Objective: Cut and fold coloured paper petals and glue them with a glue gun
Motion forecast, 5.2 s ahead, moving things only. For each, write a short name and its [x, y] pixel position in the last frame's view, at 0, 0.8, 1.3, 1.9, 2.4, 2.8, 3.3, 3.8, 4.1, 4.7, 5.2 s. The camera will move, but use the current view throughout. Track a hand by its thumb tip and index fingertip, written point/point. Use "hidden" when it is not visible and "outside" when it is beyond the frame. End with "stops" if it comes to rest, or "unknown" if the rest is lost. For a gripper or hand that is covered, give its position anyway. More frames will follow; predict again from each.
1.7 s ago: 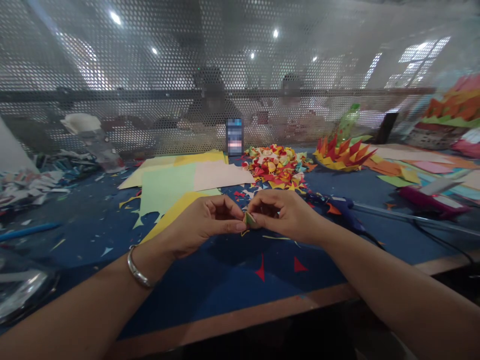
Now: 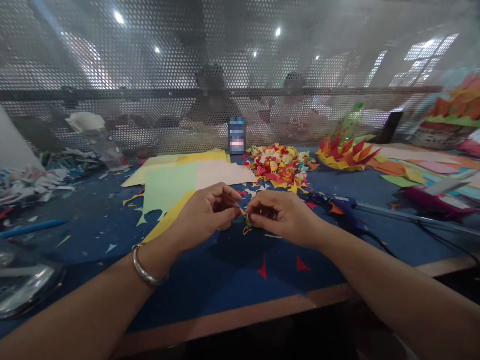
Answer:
small peach and green paper flower: [247, 217] [243, 228] [248, 217] [247, 215] stops
left hand: [244, 211]/[240, 203] [246, 222]/[250, 212] [236, 215]/[239, 212] [237, 218]/[241, 214] [240, 219]/[242, 215] [240, 220]/[242, 216] [240, 218]/[243, 217] [246, 217]/[242, 212] [247, 216]/[242, 211] [243, 214]/[241, 210] [243, 216]/[244, 218]
right hand: [253, 218]/[249, 218] [250, 235]/[243, 232] [254, 220]/[249, 215] [253, 219]/[250, 215] [253, 219]/[248, 214] [253, 220]/[248, 215] [251, 220]/[250, 216] [254, 218]/[250, 214] [255, 217]/[250, 214] [257, 213]/[250, 214] [258, 213]/[251, 213]

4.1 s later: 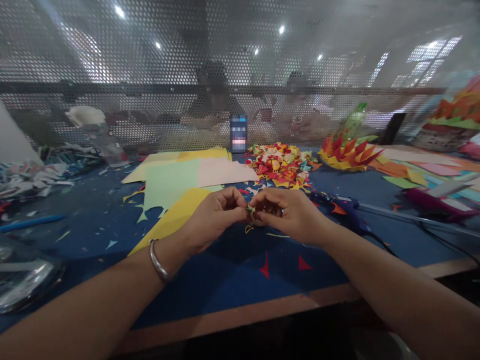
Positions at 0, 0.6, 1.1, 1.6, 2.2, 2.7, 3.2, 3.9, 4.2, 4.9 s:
left hand: [250, 214]/[245, 209] [246, 212]/[244, 208] [246, 214]/[247, 216] [245, 220]/[247, 223] [246, 225]/[246, 227] [245, 222]/[246, 223] [245, 220]/[246, 220] [245, 217]/[247, 220] [239, 215]/[244, 219] [245, 207]/[240, 206]
right hand: [258, 215]/[253, 212] [260, 212]/[253, 212] [262, 212]/[254, 211] [258, 217]/[255, 220] [258, 222]/[260, 227] [257, 218]/[257, 223] [260, 217]/[258, 221] [259, 216]/[257, 221] [257, 215]/[251, 220] [345, 214]/[354, 213]

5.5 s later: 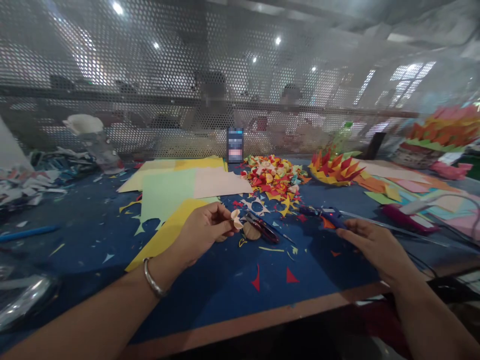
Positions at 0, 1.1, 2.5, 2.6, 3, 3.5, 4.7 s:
small peach and green paper flower: [236, 219] [243, 228] [245, 236] stops
blue hot glue gun: [331, 217] [299, 230] [298, 234] stops
left hand: [238, 223]/[230, 221] [243, 235]/[237, 230] [246, 241]/[240, 235] stops
right hand: [335, 230]/[339, 230] [288, 246]/[300, 265] [287, 247]/[304, 266] [287, 247]/[306, 267] [286, 247]/[303, 266] [288, 247]/[308, 266] [286, 248]/[305, 273]

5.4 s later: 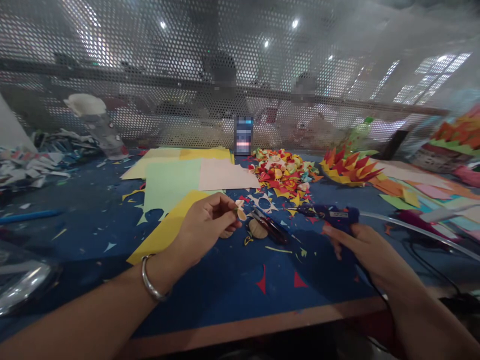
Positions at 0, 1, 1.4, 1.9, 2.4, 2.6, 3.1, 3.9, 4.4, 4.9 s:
small peach and green paper flower: [240, 210] [240, 212] [239, 212] [241, 213] [246, 218] [247, 219] [250, 221] stops
thin yellow paper sliver: [248, 240] [248, 240] [249, 237] [254, 220] [252, 218] [252, 220] [253, 222] hidden hidden hidden
left hand: [239, 214]/[236, 211] [239, 215]/[234, 214] [238, 214]/[234, 212] [238, 218]/[237, 215] [240, 223]/[241, 221] [240, 223]/[242, 222] [240, 223]/[243, 224] [244, 225]/[245, 223] [242, 225]/[247, 225] [242, 225]/[246, 228]

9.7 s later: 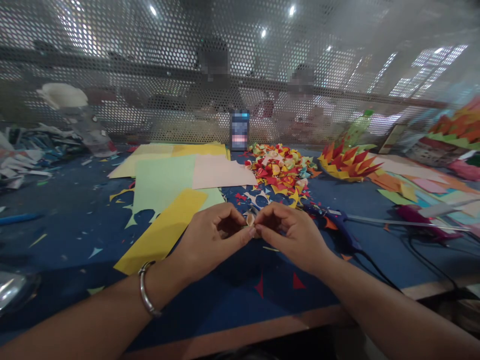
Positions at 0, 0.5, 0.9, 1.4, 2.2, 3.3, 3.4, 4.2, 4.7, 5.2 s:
small peach and green paper flower: [250, 221] [249, 221] [251, 220] [248, 213] [249, 213] [246, 222] [246, 222] [294, 158] hidden hidden
left hand: [255, 229]/[246, 231] [249, 229]/[242, 231] [252, 229]/[243, 229] [245, 217]/[243, 221] [245, 221]/[246, 217] [242, 225]/[238, 215] [242, 227]/[239, 214] [219, 203]/[219, 195] [196, 196]/[199, 196] [185, 208]/[177, 191]
right hand: [257, 227]/[256, 228] [256, 228]/[256, 229] [259, 224]/[259, 225] [261, 221]/[262, 221] [259, 224]/[259, 226] [261, 228]/[255, 229] [262, 228]/[256, 229] [291, 161]/[293, 165] [262, 221]/[268, 225] [273, 228]/[278, 231]

